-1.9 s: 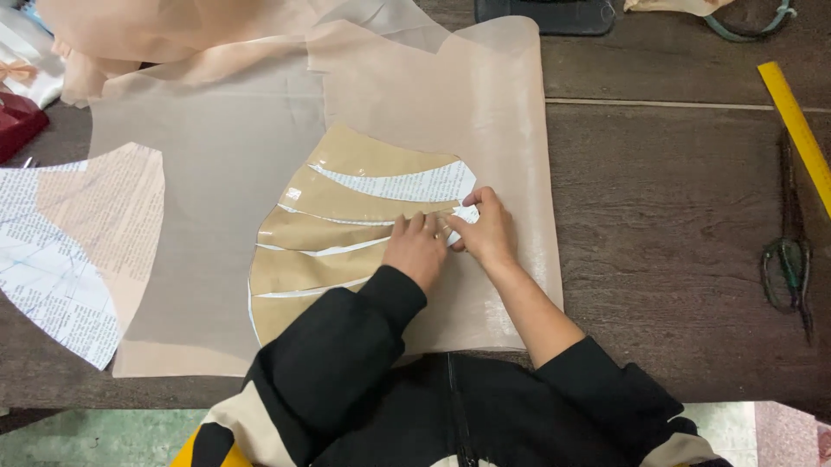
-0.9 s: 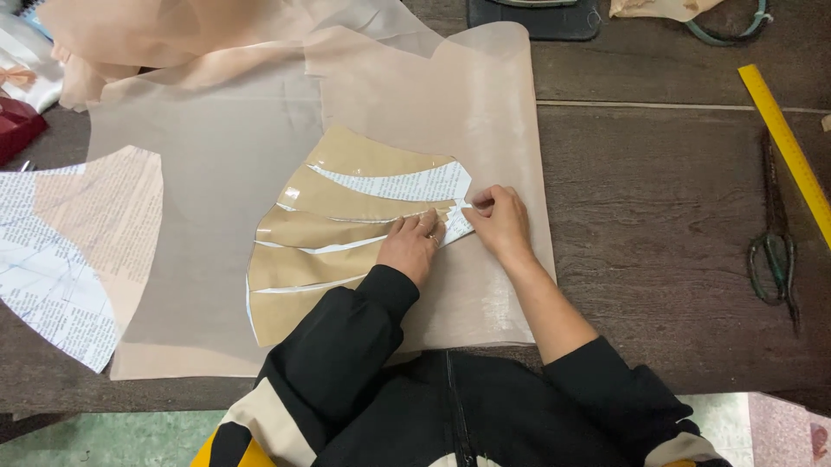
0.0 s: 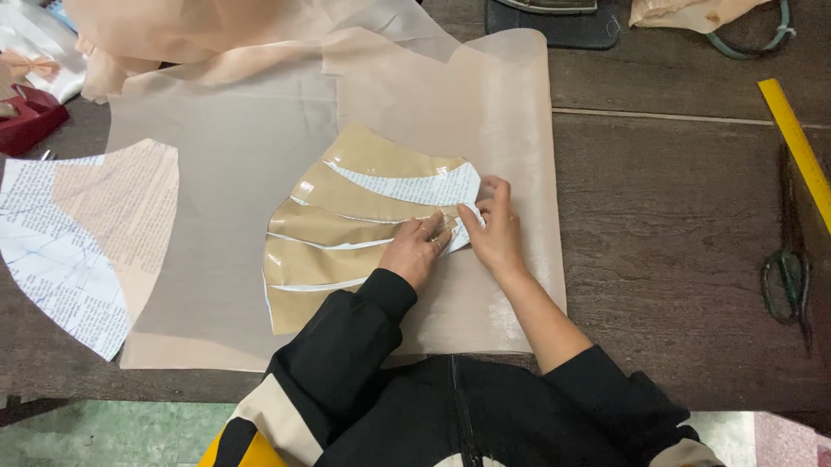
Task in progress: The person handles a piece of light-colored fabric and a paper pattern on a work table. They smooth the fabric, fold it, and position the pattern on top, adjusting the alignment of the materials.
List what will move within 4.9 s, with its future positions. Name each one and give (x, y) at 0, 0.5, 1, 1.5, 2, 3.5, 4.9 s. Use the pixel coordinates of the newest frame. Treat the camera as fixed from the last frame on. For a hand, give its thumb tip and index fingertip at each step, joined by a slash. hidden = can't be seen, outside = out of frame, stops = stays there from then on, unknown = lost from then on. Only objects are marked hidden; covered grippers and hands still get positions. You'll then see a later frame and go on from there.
tan and white pleated paper pattern: (366, 224) (368, 224) (387, 226) (384, 268) (384, 276) (367, 280) (358, 275)
left hand: (437, 245)/(450, 233) (437, 244)/(448, 232) (392, 218)/(382, 193) (316, 200)/(314, 184) (431, 250)/(430, 211) (418, 245)/(410, 238) (434, 253)/(436, 227)
right hand: (461, 205)/(485, 179) (445, 217)/(447, 205) (455, 213)/(458, 204) (471, 239)/(474, 225) (448, 245)/(447, 231) (436, 227)/(441, 213) (441, 214)/(453, 202)

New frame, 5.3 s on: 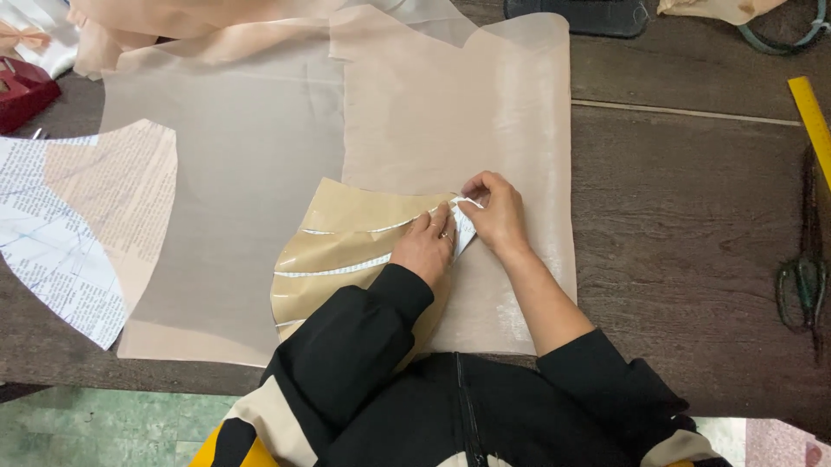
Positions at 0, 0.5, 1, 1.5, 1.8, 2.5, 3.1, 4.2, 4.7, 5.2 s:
left hand: (441, 247)/(449, 219) (443, 258)/(451, 214) (441, 247)/(452, 213) (444, 251)/(451, 214) (444, 256)/(450, 215) (445, 252)/(451, 213) (441, 255)/(450, 217) (448, 260)/(437, 230) (445, 254)/(438, 228) (332, 237)/(316, 210)
right hand: (461, 206)/(464, 193) (469, 185)/(469, 180) (478, 221)/(479, 209) (494, 221)/(492, 206) (501, 224)/(494, 214) (478, 245)/(469, 232) (475, 227)/(464, 212) (467, 241)/(457, 222) (453, 238)/(443, 220) (451, 240)/(441, 220)

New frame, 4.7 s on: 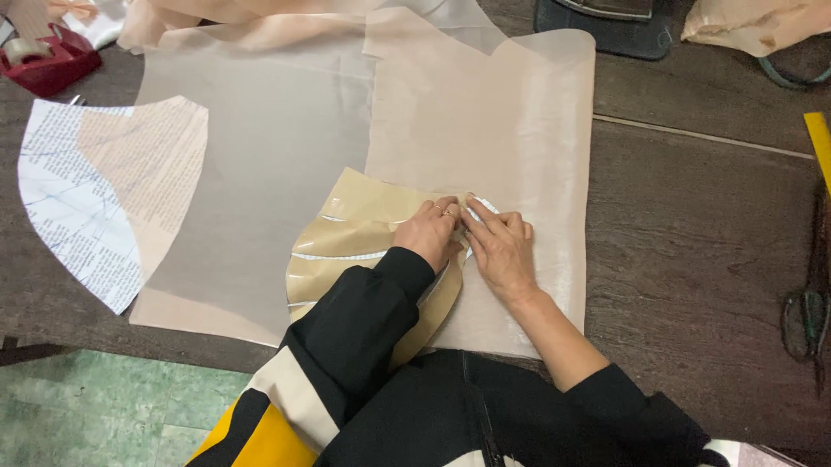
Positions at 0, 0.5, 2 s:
left hand: (457, 250)/(453, 224) (351, 221)/(338, 194) (465, 249)/(475, 219)

